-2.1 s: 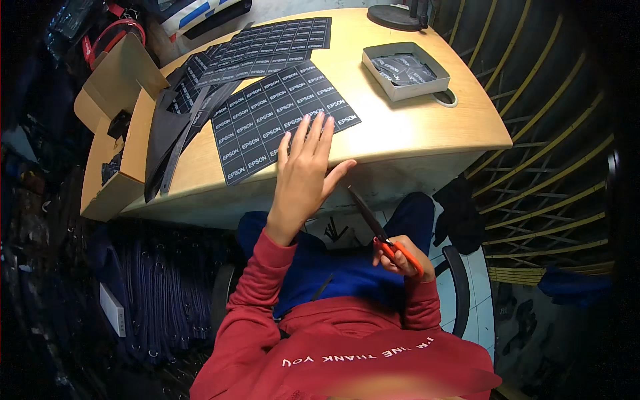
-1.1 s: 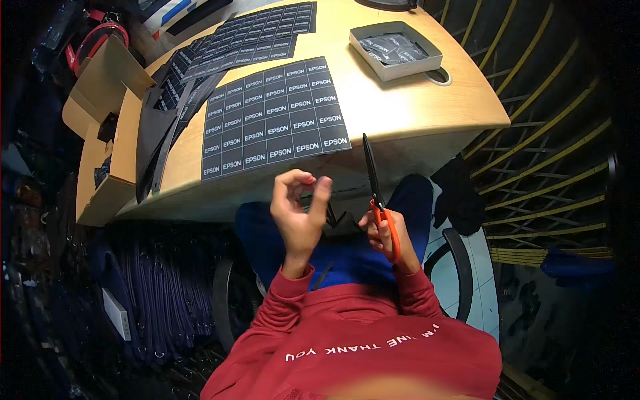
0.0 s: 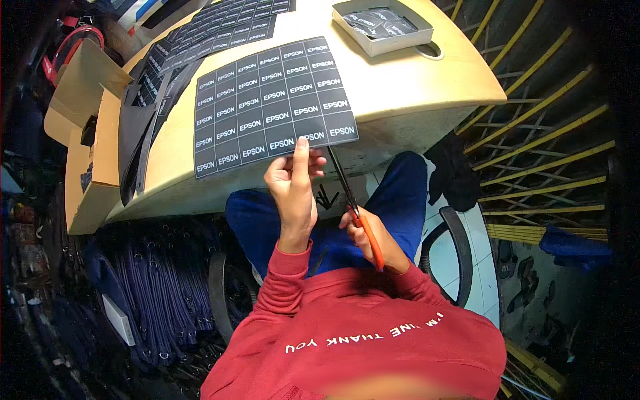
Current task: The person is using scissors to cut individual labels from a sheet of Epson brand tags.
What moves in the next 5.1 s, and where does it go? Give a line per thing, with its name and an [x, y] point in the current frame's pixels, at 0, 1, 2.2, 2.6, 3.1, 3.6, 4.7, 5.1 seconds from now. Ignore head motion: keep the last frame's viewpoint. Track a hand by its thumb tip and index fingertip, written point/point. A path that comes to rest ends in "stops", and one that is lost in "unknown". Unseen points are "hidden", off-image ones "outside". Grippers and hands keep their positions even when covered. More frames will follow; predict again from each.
orange-handled scissors: [354, 208] [352, 200] [352, 198] [351, 198] [350, 198] [349, 198] [353, 187] [353, 187]
black Epson label sheet: [270, 105] [287, 115] [289, 116] [289, 116] [288, 115] [286, 116] [296, 121] [294, 121]
left hand: [300, 142]/[310, 150] [334, 154]/[331, 149] [337, 157]/[333, 150] [338, 157]/[331, 148] [337, 157]/[330, 147] [328, 148]/[322, 143] [337, 159]/[330, 155] [338, 160]/[329, 155]
right hand: [351, 230]/[346, 228] [355, 219]/[339, 217] [358, 218]/[341, 216] [353, 209]/[343, 221] [348, 207]/[348, 230] [346, 208]/[346, 229] [353, 197]/[342, 218] [352, 196]/[345, 223]

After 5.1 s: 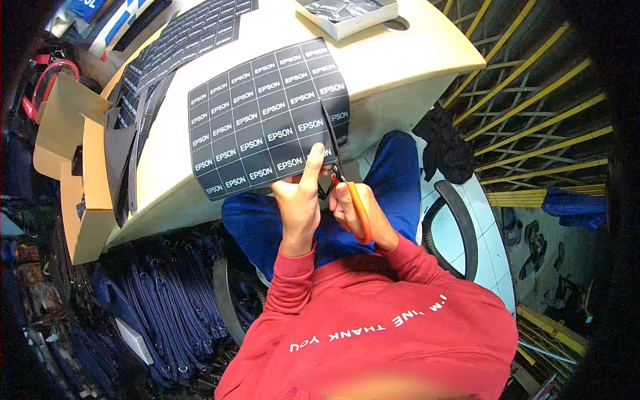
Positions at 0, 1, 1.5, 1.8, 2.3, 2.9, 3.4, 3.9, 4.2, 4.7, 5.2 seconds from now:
orange-handled scissors: [340, 174] [344, 169] [344, 167] [344, 166] [345, 165] [348, 151] [347, 150] [350, 150] [352, 142] stops
black Epson label sheet: [268, 117] [274, 122] [275, 122] [274, 122] [275, 122] [279, 124] [277, 125] [278, 128] [283, 131] stops
left hand: [319, 149]/[310, 145] [322, 159]/[302, 146] [323, 162]/[304, 148] [323, 161]/[308, 151] [323, 164]/[305, 149] [331, 170]/[317, 159] [330, 171]/[317, 159] [329, 175]/[310, 158] [333, 184]/[314, 166] [337, 190]/[313, 168] [338, 195]/[329, 182]
right hand: [340, 184]/[338, 211] [344, 179]/[332, 197] [343, 173]/[337, 203] [343, 171]/[340, 205] [342, 173]/[337, 200] [347, 157]/[340, 183] [345, 156]/[341, 187] [345, 156]/[339, 184] [349, 151]/[343, 174] [350, 147]/[344, 172] [349, 145]/[347, 174]

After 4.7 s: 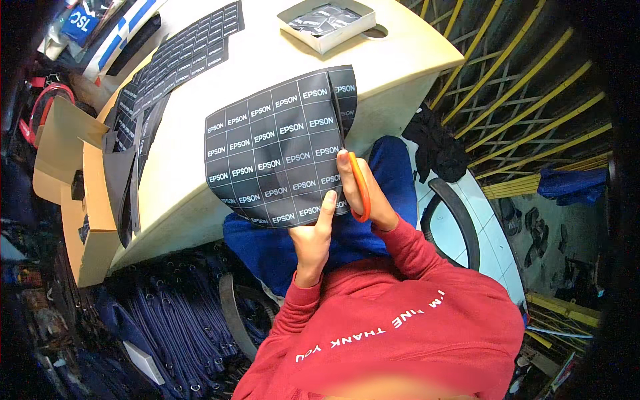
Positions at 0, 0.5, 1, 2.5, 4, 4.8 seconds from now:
orange-handled scissors: [345, 147] [343, 146] [340, 146] [352, 151] [275, 252] [315, 291]
black Epson label sheet: [278, 146] [275, 146] [278, 146] [263, 137] [201, 131] [201, 131]
narrow Epson label strip: hidden hidden hidden [317, 82] [196, 299] [236, 316]
left hand: [333, 196]/[309, 178] [335, 202]/[325, 190] [307, 139]/[322, 87] [268, 75]/[292, 51] [206, 298]/[167, 284] [245, 329]/[228, 296]
right hand: [342, 153]/[339, 179] [341, 152]/[342, 181] [337, 150]/[342, 178] [350, 157]/[354, 184] [278, 297]/[281, 274] [328, 323]/[350, 288]

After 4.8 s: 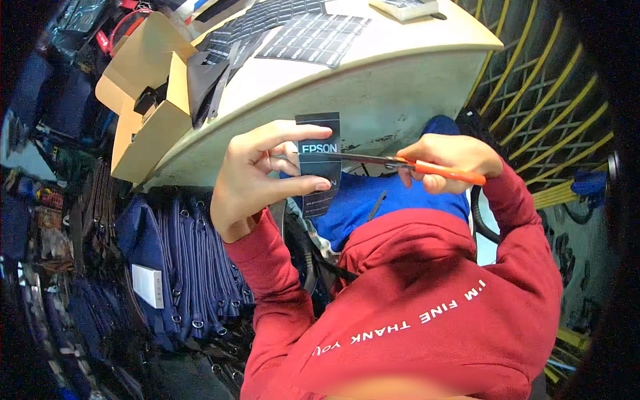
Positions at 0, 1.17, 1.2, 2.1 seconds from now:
right hand: [412, 187]/[426, 178] [402, 186]/[422, 181] [401, 187]/[422, 181] [395, 191]/[425, 179]

